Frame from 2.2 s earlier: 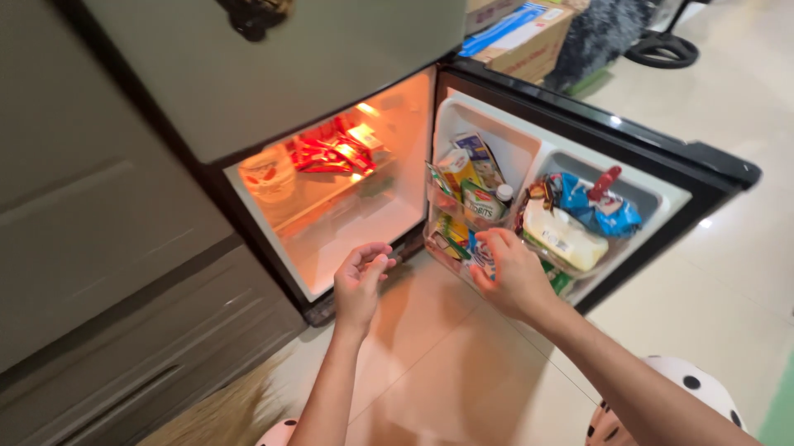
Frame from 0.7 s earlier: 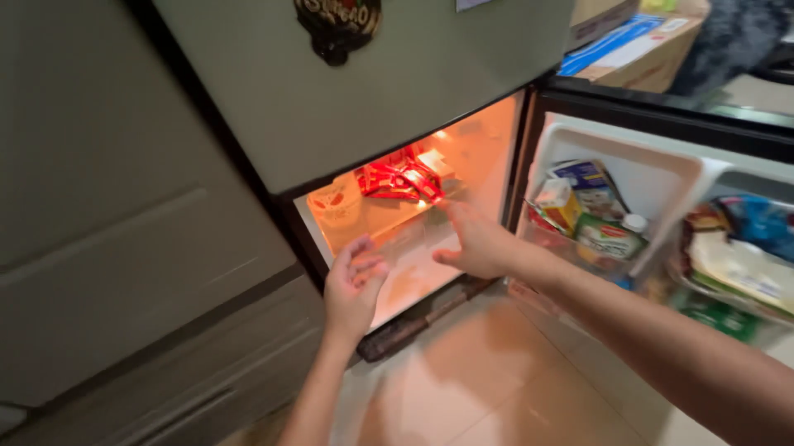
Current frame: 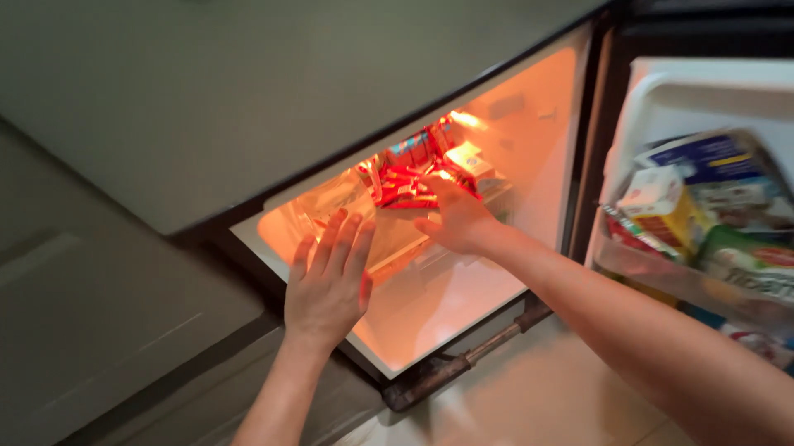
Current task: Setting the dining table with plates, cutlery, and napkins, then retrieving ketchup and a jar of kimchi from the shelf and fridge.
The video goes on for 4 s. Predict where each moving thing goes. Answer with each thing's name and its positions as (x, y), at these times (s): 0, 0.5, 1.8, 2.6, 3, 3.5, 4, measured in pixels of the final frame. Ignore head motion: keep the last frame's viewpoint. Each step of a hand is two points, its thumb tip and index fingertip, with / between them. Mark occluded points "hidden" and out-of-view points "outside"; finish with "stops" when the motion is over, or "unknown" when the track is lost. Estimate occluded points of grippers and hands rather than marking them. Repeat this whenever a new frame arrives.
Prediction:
lower fridge door with shelves: (738, 217) (738, 217) (738, 217) (738, 217) outside outside outside
kimchi jar with white lid: hidden hidden (431, 170) (497, 356) (447, 348) (440, 362) (408, 408)
left hand: (359, 270)/(365, 221) (373, 260)/(377, 216) (384, 272)/(387, 226) (523, 393)/(467, 324) (468, 383)/(428, 331) (461, 405)/(416, 351) outside/(390, 388)
right hand: (417, 223)/(426, 176) (386, 172)/(381, 164) (412, 176)/(424, 144) (514, 380)/(502, 284) outside outside outside

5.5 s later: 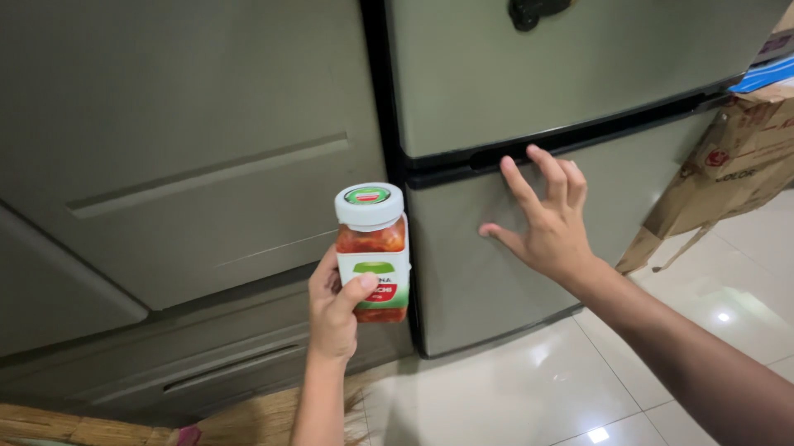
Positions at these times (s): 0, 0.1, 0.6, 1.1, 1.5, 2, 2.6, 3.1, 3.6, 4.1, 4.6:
kimchi jar with white lid: (373, 258) (387, 250) (554, 167) outside hidden hidden hidden hidden hidden hidden hidden
left hand: (369, 278)/(368, 236) (384, 273)/(384, 234) (564, 171)/(544, 160) unknown
right hand: (483, 230)/(503, 164) (477, 227)/(502, 161) (615, 205)/(588, 144) unknown

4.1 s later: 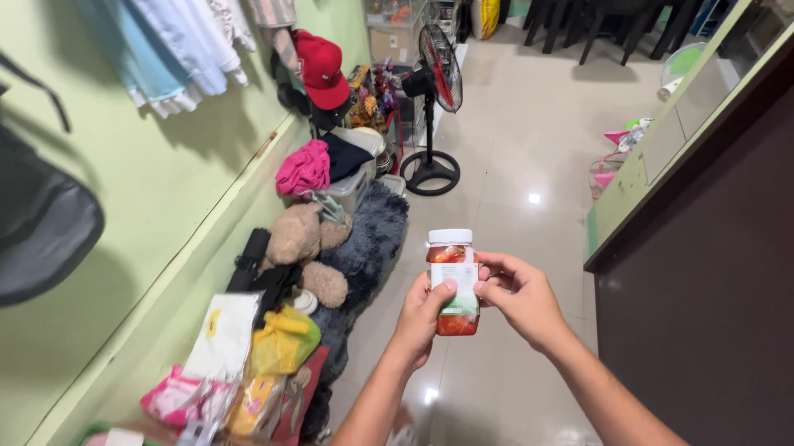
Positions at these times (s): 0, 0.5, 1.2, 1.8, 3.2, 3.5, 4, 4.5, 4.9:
kimchi jar with white lid: (453, 282) (476, 155) (517, 61) (534, 6) outside outside outside outside outside
left hand: (449, 283)/(455, 276) (482, 158)/(475, 147) (518, 55)/(519, 56) outside/(541, 10) outside outside outside outside outside
right hand: (481, 282)/(475, 258) (499, 137)/(500, 145) (542, 51)/(537, 56) (545, 7)/outside outside outside outside outside outside

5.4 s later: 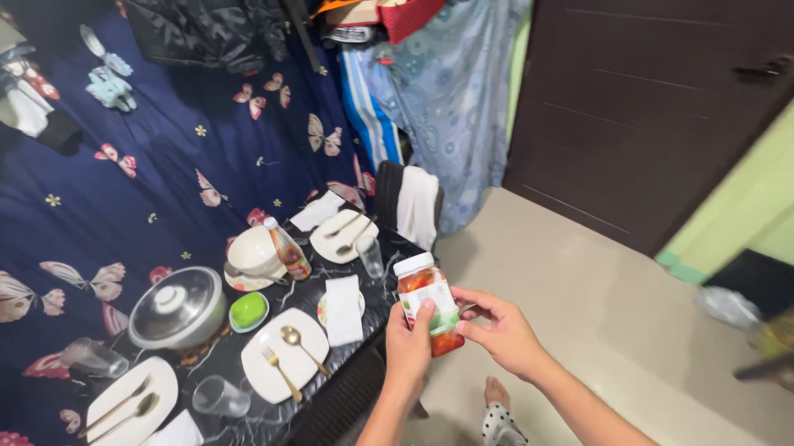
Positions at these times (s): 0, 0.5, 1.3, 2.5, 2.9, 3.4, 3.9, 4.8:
kimchi jar with white lid: (428, 305) (391, 219) (387, 206) hidden (442, 277) (428, 291) (412, 291) (430, 225)
white towel: (418, 206) (418, 206) (421, 220) (415, 249) (426, 263) (455, 293) (464, 316) (453, 304)
left hand: (426, 302)/(427, 298) (389, 220)/(387, 222) (385, 202)/(380, 202) (442, 197)/(404, 200) (448, 272)/(425, 279) (423, 295)/(413, 287) (406, 301)/(403, 289) (428, 293)/(446, 288)
right hand: (460, 330)/(448, 294) (416, 217)/(402, 203) (427, 201)/(421, 189) (411, 201)/(387, 172) (407, 239)/(397, 249) (463, 257)/(442, 245) (483, 281)/(449, 255) (443, 245)/(417, 253)

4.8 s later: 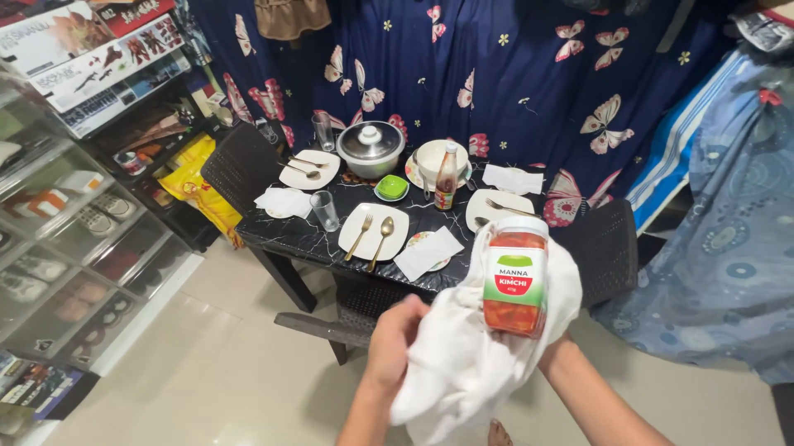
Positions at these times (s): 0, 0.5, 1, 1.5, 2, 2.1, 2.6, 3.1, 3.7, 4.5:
kimchi jar with white lid: (516, 278) (463, 299) (434, 282) (409, 298) (382, 305) (397, 325) (469, 333) (672, 307) outside outside
white towel: (471, 353) (491, 356) (478, 317) (483, 309) (435, 339) (462, 308) (515, 338) (726, 416) outside outside
left hand: (415, 304)/(435, 322) (485, 326)/(462, 280) (443, 308)/(450, 280) (412, 310)/(417, 283) (401, 326)/(397, 296) (388, 339)/(413, 313) (469, 314)/(488, 285) (651, 292)/(682, 300) outside outside
right hand: (498, 303)/(481, 281) (500, 288)/(487, 275) (458, 323)/(474, 259) (460, 310)/(465, 279) (466, 300)/(463, 281) (465, 297)/(461, 281) (510, 342)/(516, 303) (761, 419)/(755, 391) outside outside

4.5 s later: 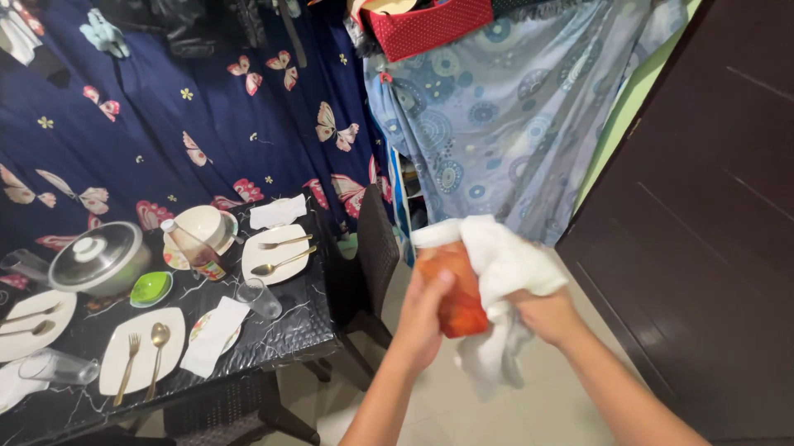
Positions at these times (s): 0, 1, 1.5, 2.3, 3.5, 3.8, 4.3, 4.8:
kimchi jar with white lid: (452, 282) (479, 278) (454, 280) (440, 284) (438, 304) (439, 297) (424, 283) (398, 286)
white towel: (506, 285) (523, 301) (496, 311) (478, 334) (481, 324) (485, 314) (457, 337) (443, 345)
left hand: (447, 271)/(447, 246) (477, 284)/(462, 250) (465, 288)/(448, 257) (421, 278)/(439, 263) (448, 292)/(447, 282) (434, 285)/(447, 283) (422, 273)/(425, 267) (399, 275)/(395, 266)
right hand: (499, 288)/(508, 251) (496, 274)/(502, 228) (486, 271)/(487, 245) (482, 322)/(491, 279) (460, 300)/(462, 264) (488, 263)/(461, 260) (458, 306)/(447, 288) (456, 316)/(446, 300)

